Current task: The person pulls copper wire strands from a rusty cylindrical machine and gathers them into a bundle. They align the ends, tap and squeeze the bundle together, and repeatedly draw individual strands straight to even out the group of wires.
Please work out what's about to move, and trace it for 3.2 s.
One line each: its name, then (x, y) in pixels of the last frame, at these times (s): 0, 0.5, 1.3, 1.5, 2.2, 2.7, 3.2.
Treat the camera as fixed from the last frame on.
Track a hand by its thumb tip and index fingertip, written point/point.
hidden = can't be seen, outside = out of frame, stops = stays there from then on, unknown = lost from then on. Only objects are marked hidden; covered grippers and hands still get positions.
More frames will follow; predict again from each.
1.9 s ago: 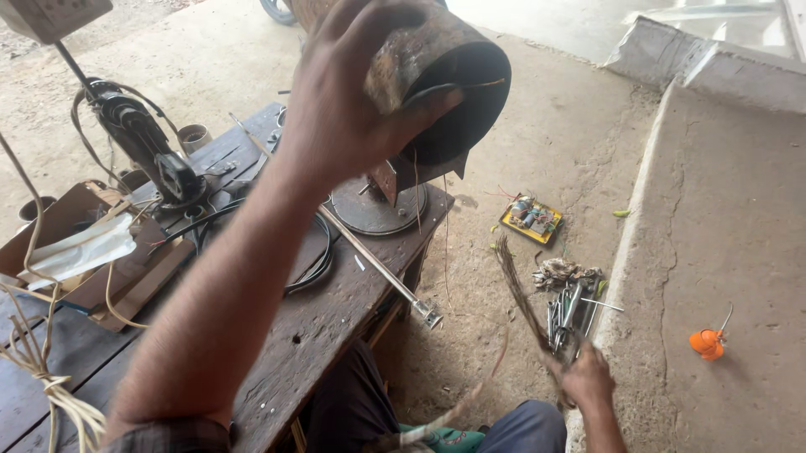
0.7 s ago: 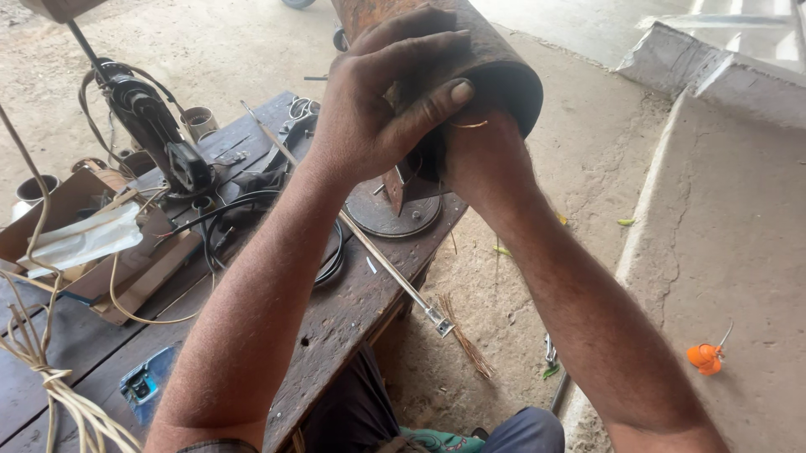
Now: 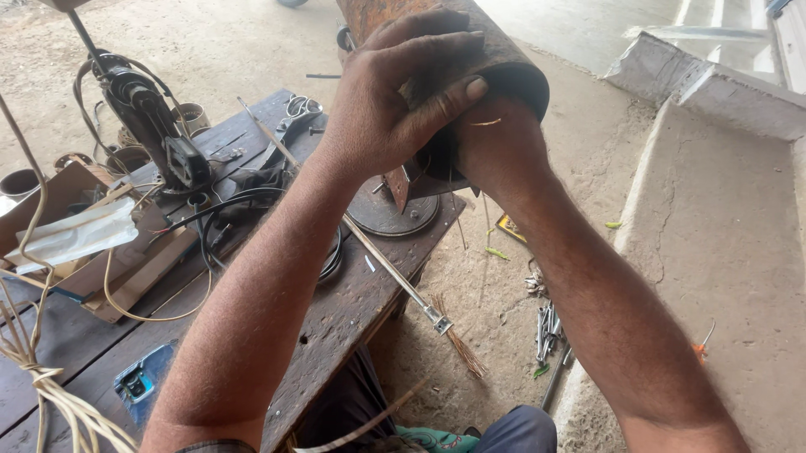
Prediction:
right hand: (440, 108)/(439, 99) (440, 83)/(432, 76) (435, 115)/(437, 104) (432, 123)/(434, 107) (438, 130)/(432, 108) (439, 113)/(437, 107) (442, 110)/(434, 101)

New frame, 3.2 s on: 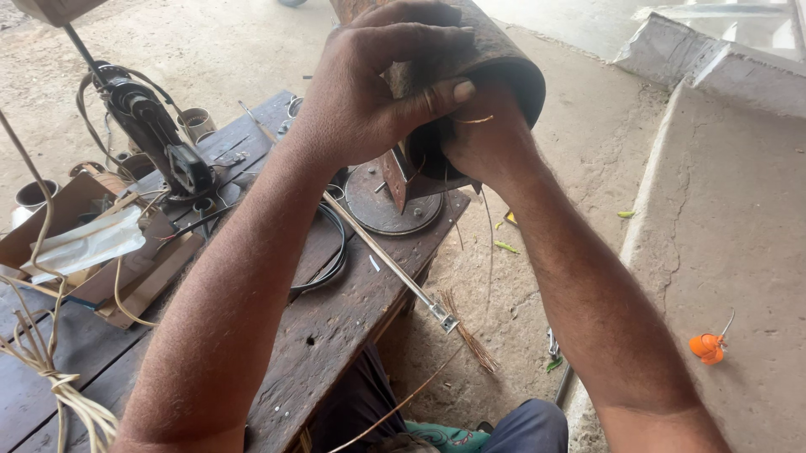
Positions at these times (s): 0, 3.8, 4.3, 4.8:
bundle of copper wire strands: hidden hidden (528, 276) (541, 311)
right hand: (439, 107)/(431, 98) (416, 128)/(408, 127) (504, 284)/(497, 280) (542, 360)/(544, 343)

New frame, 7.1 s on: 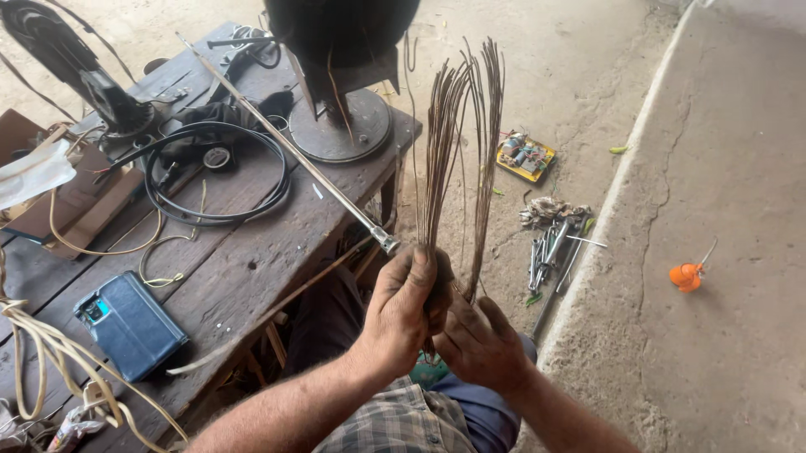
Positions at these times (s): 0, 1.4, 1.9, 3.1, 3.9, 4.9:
bundle of copper wire strands: (453, 201) (417, 278) (411, 292) (445, 294) (437, 310) (497, 321)
left hand: (416, 252)/(437, 289) (417, 350)/(444, 344) (392, 369)/(426, 355) (444, 335)/(444, 300) (433, 336)/(422, 324) (433, 343)/(432, 325)
right hand: (436, 334)/(447, 333) (398, 372)/(409, 352) (391, 356)/(399, 347) (444, 381)/(419, 371) (444, 393)/(415, 386) (473, 393)/(461, 387)

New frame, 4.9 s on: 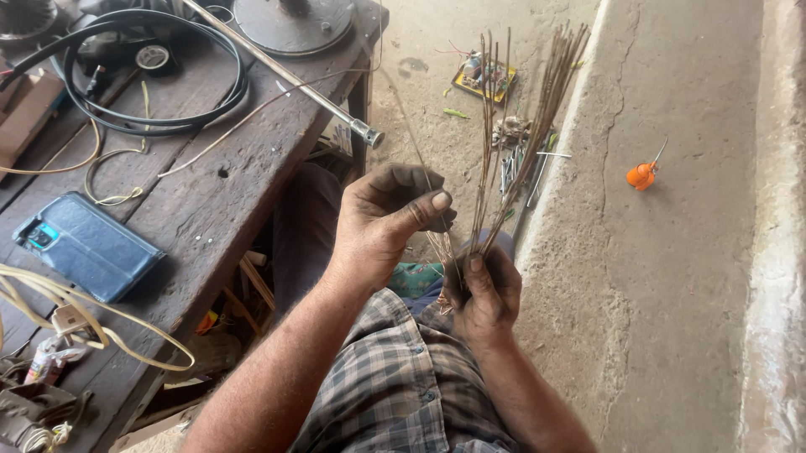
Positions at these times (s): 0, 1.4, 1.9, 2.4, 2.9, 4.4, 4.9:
bundle of copper wire strands: (501, 176) (494, 189) (481, 195) (485, 193) (484, 193) (495, 188) (494, 189)
left hand: (441, 199)/(437, 186) (456, 138)/(457, 118) (459, 145)/(450, 128) (460, 156)/(442, 115) (461, 156)/(437, 127) (501, 179)/(478, 83) (493, 171)/(468, 83)

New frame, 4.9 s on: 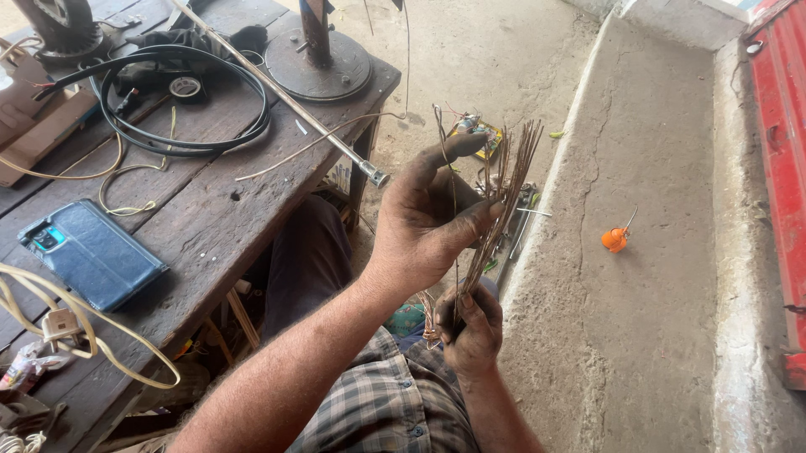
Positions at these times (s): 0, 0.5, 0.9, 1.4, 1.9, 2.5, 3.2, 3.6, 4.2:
bundle of copper wire strands: (491, 233) (487, 236) (479, 235) (471, 237) (467, 238) (465, 237) (460, 240) (455, 242) (450, 243)
left hand: (495, 215)/(478, 140) (480, 212)/(457, 132) (467, 209)/(448, 172) (458, 203)/(448, 180) (457, 198)/(449, 194) (455, 191)/(456, 183) (446, 191)/(447, 178) (458, 202)/(457, 181) (458, 198)/(458, 191)
right hand: (469, 294)/(454, 293) (468, 297)/(453, 293) (466, 298)/(453, 295) (458, 300)/(446, 301) stops

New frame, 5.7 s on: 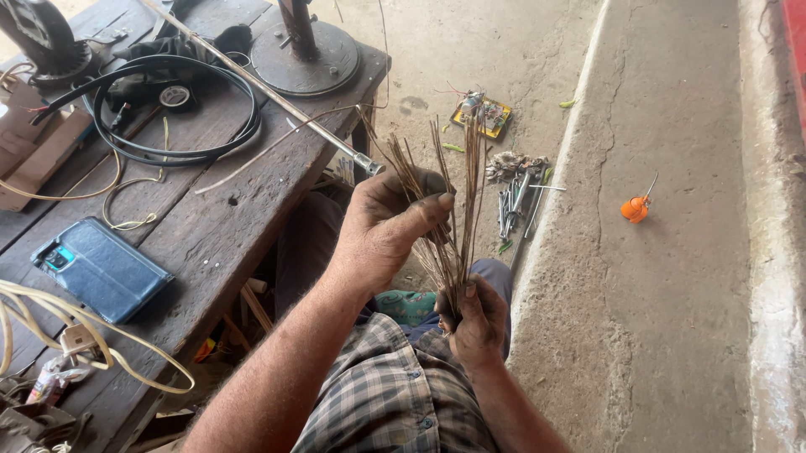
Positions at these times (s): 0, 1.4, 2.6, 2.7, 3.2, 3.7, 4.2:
bundle of copper wire strands: (453, 226) (454, 225) (438, 232) (439, 232) (439, 234) (448, 231) (447, 230)
left hand: (444, 202)/(446, 192) (453, 204)/(464, 192) (457, 196)/(453, 182) (457, 193)/(454, 182) (460, 191)/(458, 179) (459, 191)/(459, 188) (447, 205)/(440, 175)

